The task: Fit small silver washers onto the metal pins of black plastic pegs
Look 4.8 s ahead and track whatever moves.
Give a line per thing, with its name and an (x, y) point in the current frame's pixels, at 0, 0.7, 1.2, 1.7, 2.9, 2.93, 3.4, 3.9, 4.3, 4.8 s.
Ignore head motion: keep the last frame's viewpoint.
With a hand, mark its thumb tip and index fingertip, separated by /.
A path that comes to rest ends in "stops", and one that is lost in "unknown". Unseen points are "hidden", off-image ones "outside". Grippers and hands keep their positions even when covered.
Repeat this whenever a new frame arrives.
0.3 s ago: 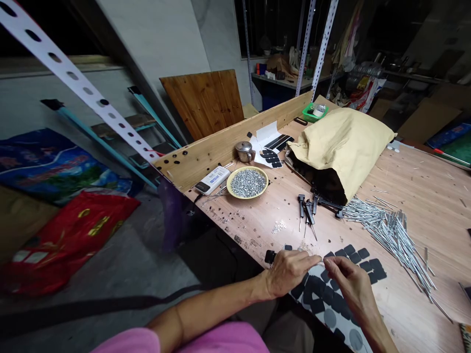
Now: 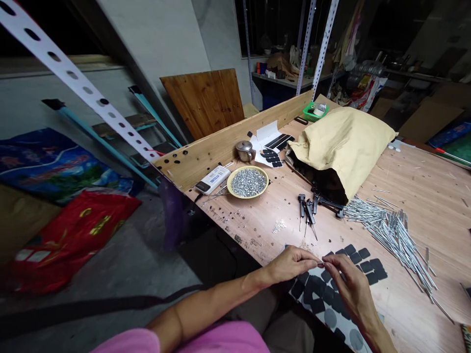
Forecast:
black plastic peg with metal pin: (300, 262) (299, 262) (306, 261) (308, 265) (289, 248) (283, 246) (255, 232) (254, 234) (269, 238) (274, 240)
left hand: (321, 263)/(323, 267) (321, 263)/(325, 264) (323, 261)/(329, 261) (326, 267)/(333, 266) (305, 239)/(311, 246) (300, 236)/(306, 242) (270, 220)/(275, 225) (270, 222)/(278, 228) (282, 228)/(291, 233) (289, 234)/(295, 234)
right hand: (327, 263)/(321, 264) (329, 264)/(324, 267) (337, 265)/(331, 264) (334, 263)/(328, 265) (320, 249)/(321, 251) (316, 247)/(318, 249) (280, 227)/(280, 230) (286, 225)/(285, 228) (289, 225)/(296, 225) (295, 236)/(296, 233)

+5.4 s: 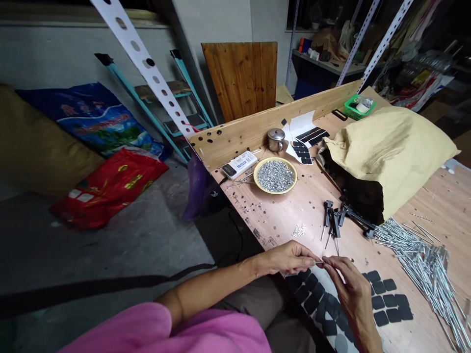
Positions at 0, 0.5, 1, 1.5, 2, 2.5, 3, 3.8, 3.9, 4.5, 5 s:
black plastic peg with metal pin: (299, 260) (302, 263) (301, 263) (304, 264) (329, 278) (427, 347) (385, 340) (407, 348) (390, 344) hidden hidden
black plastic peg with metal pin: (335, 228) (335, 228) (335, 228) (335, 228) (335, 228) (335, 228) (346, 243) (347, 267) (340, 267) (329, 284) (294, 248)
left hand: (321, 264)/(323, 266) (322, 268)/(326, 271) (323, 272)/(329, 273) (329, 272)/(334, 271) (348, 274)/(342, 262) (337, 244)/(340, 248) (353, 251)/(353, 255) (363, 274)/(365, 272) (358, 275)/(361, 271) (346, 288)/(357, 288) (311, 243)/(314, 240)
right hand: (326, 266)/(320, 263) (332, 272)/(325, 267) (331, 273)/(326, 276) (338, 272)/(333, 274) (336, 277)/(327, 273) (405, 311)/(397, 310) (385, 316)/(372, 313) (386, 315)/(376, 317) (373, 318)/(367, 322) outside (380, 329)/(372, 321)

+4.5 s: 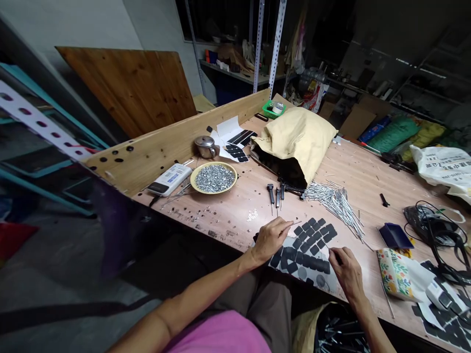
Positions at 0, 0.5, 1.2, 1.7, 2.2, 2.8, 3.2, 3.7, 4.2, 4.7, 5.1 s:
black plastic peg with metal pin: (277, 230) (248, 223) (223, 224) (233, 226) (242, 227) (246, 230) (246, 229) (246, 231) (250, 231) (258, 224) (287, 238)
left hand: (288, 227)/(295, 224) (260, 213)/(263, 211) (237, 212)/(243, 211) (249, 215)/(255, 216) (257, 217)/(264, 217) (261, 224)/(269, 224) (265, 222)/(270, 228) (267, 229)/(269, 229) (269, 226)/(274, 224) (274, 217)/(279, 222) (290, 217)/(291, 222)
right hand: (332, 252)/(329, 254) (312, 239)/(312, 240) (257, 227)/(250, 229) (261, 210)/(264, 212) (263, 214)/(273, 212) (265, 220)/(265, 224) (269, 222)/(265, 224) (269, 223)/(268, 230) (274, 222)/(270, 222) (282, 219)/(279, 229) (288, 227)/(285, 236)

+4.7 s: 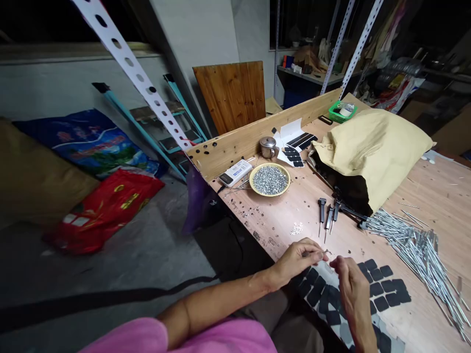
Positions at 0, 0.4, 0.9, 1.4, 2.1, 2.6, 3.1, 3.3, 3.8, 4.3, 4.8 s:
black plastic peg with metal pin: (305, 256) (338, 289) (415, 325) (413, 313) (395, 312) (388, 331) hidden hidden hidden hidden hidden
black plastic peg with metal pin: (335, 214) (335, 214) (335, 214) (335, 214) (333, 212) (327, 220) (305, 258) (294, 276) (280, 249) (292, 247) (299, 250)
left hand: (327, 255)/(330, 261) (347, 262)/(345, 265) (365, 293)/(360, 284) (334, 227)/(332, 224) (332, 221)/(330, 219) (336, 230)/(335, 229) (324, 266)/(329, 255) (301, 305)/(316, 257) (294, 237)/(297, 241) (309, 239)/(314, 240) (318, 248)/(322, 246)
right hand: (335, 259)/(326, 266) (341, 271)/(333, 278) (396, 291)/(391, 289) (382, 293)/(376, 293) (374, 293)/(371, 301) (378, 308)/(373, 315) unknown

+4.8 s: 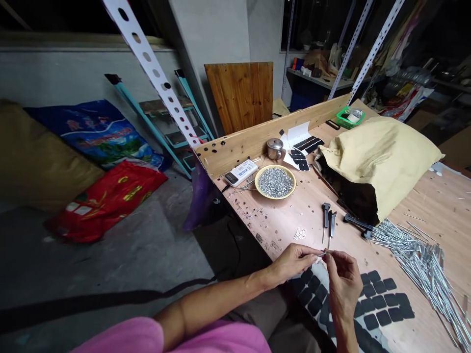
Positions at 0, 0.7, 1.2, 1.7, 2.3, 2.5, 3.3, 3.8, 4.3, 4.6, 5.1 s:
black plastic peg with metal pin: (302, 258) (305, 269) (302, 270) (306, 273) (318, 275) (317, 274) (318, 278) (318, 280) (322, 284) (323, 284) (318, 284)
left hand: (324, 258)/(325, 255) (322, 276)/(329, 274) (325, 277)/(332, 278) (328, 280)/(334, 280) (341, 277)/(342, 276) (338, 276)/(340, 274) (336, 278)/(343, 277) (341, 285)/(341, 279) (338, 288)/(345, 289) (340, 287)/(347, 285) (349, 290)/(345, 282)
right hand: (328, 255)/(332, 254) (332, 277)/(326, 274) (331, 280)/(326, 280) (336, 275)/(327, 285) (344, 271)/(337, 266) (344, 272)/(341, 266) (348, 281)/(358, 282) (344, 290)/(343, 281) (347, 295)/(350, 290) (352, 292)/(360, 291) (343, 298)/(339, 283)

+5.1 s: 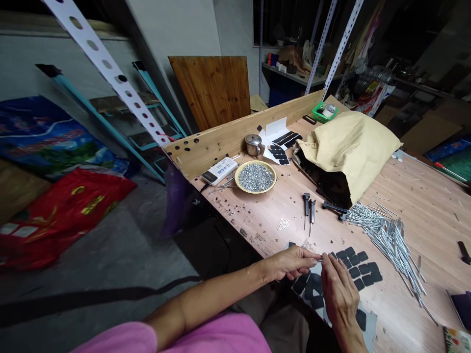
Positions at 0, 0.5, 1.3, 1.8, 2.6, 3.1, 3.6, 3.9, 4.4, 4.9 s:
black plastic peg with metal pin: (299, 262) (302, 263) (303, 263) (304, 264) (307, 270) (309, 273) (302, 268) (303, 267) (302, 267) (307, 266)
left hand: (325, 262)/(324, 258) (325, 266)/(328, 263) (329, 265)/(330, 262) (330, 269)/(330, 265) (327, 276)/(335, 276) (328, 279)/(338, 280) (327, 277)/(335, 275) (326, 274)/(334, 274) (327, 276)/(334, 276) (330, 271)/(333, 276)
right hand: (323, 272)/(318, 259) (331, 267)/(325, 260) (333, 264)/(328, 260) (336, 270)/(328, 265) (337, 279)/(332, 276) (340, 281)/(337, 282) (339, 282)/(336, 283) (339, 279)/(336, 281) (337, 279)/(334, 281) (339, 273)/(332, 273)

